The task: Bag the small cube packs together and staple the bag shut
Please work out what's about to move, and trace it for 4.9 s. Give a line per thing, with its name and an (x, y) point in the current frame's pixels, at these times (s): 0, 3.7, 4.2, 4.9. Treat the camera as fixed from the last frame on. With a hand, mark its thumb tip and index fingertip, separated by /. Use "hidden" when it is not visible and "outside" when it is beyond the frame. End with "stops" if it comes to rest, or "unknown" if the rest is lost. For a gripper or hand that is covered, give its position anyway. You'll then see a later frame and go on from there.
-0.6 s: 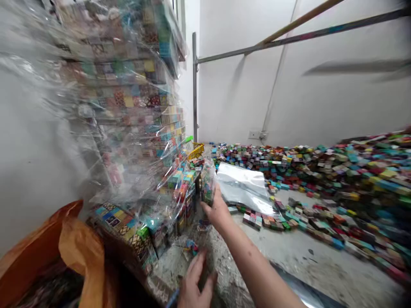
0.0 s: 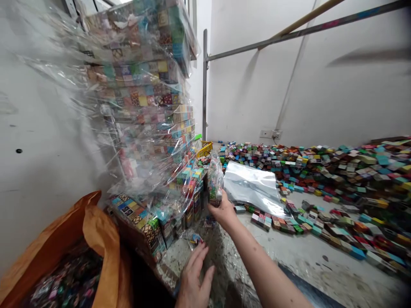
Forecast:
loose heap of small wrapped toys: hidden (57, 254) (127, 240) (244, 262)
left hand: (209, 264)/(209, 247) (55, 272)/(57, 256) (125, 270)/(119, 234) (237, 269)/(231, 228)

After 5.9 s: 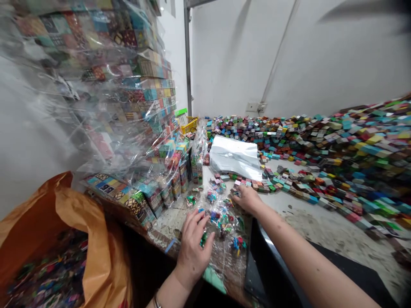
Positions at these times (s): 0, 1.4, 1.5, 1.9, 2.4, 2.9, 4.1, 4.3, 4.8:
bunch of small clear toy packets: hidden (229, 219) (228, 228) (261, 267) (258, 300) (221, 270) (205, 269) (209, 266) (214, 269)
left hand: (208, 233)/(210, 218) (221, 235)/(213, 210) (228, 234)/(221, 209) (220, 234)/(228, 223) (249, 279)/(257, 258) (234, 281)/(223, 241) (208, 257)/(209, 241) (202, 248)/(207, 236) (200, 248)/(207, 235)
right hand: (233, 196)/(236, 192) (240, 214)/(242, 215) (236, 235)/(238, 237) (271, 255)/(260, 250) (248, 294)/(236, 279) (219, 283)/(218, 244) (212, 274)/(205, 272) (221, 254)/(220, 249) (212, 277)/(209, 254)

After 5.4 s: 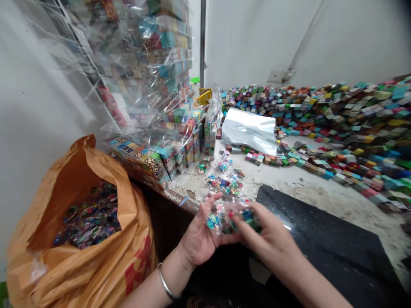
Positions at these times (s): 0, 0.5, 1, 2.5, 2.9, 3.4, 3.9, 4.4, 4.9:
bunch of small clear toy packets: (228, 220) (214, 228) (217, 220) (202, 203) (204, 197) (202, 206) (208, 193) (197, 200) (190, 203)
left hand: (206, 203)/(221, 195) (222, 223)/(216, 202) (229, 223)/(226, 202) (205, 190)/(204, 190) (207, 187)/(202, 176) (207, 194)/(206, 190) (202, 185)/(208, 183) (200, 196)/(197, 187) (190, 200)/(187, 189)
right hand: (234, 217)/(231, 211) (231, 228)/(231, 202) (242, 202)/(239, 206) (212, 158)/(209, 155) (218, 172)/(216, 180) (227, 155)/(229, 158) (218, 191)/(222, 199) (221, 164)/(222, 165) (212, 152)/(215, 149)

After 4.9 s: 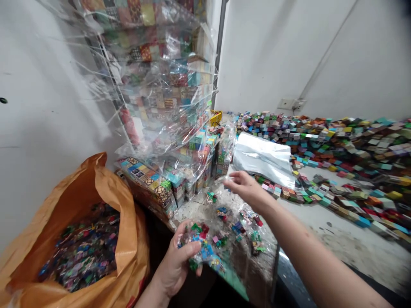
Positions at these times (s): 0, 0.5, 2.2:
left hand: (200, 243)/(197, 225) (198, 244)/(193, 223) (72, 194)/(72, 154)
right hand: (226, 182)/(228, 177) (218, 191)/(220, 187) unknown

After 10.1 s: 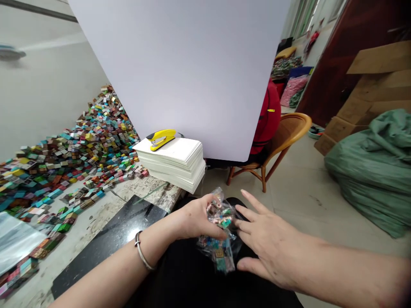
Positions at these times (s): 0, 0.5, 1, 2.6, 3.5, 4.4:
clear bag of colorful cube boxes: (222, 248) (222, 248) (222, 248) (222, 248) (222, 248) (220, 236)
bunch of small clear toy packets: (217, 221) (213, 228) (220, 219) hidden (219, 217) (220, 222)
left hand: (227, 238)/(226, 209) (225, 239)/(222, 214) (230, 230)/(222, 207) unknown
right hand: (239, 264)/(235, 240) (246, 226)/(243, 231) (243, 227)/(242, 238) (245, 222)/(253, 236) (251, 222)/(255, 236) (231, 212)/(232, 208)

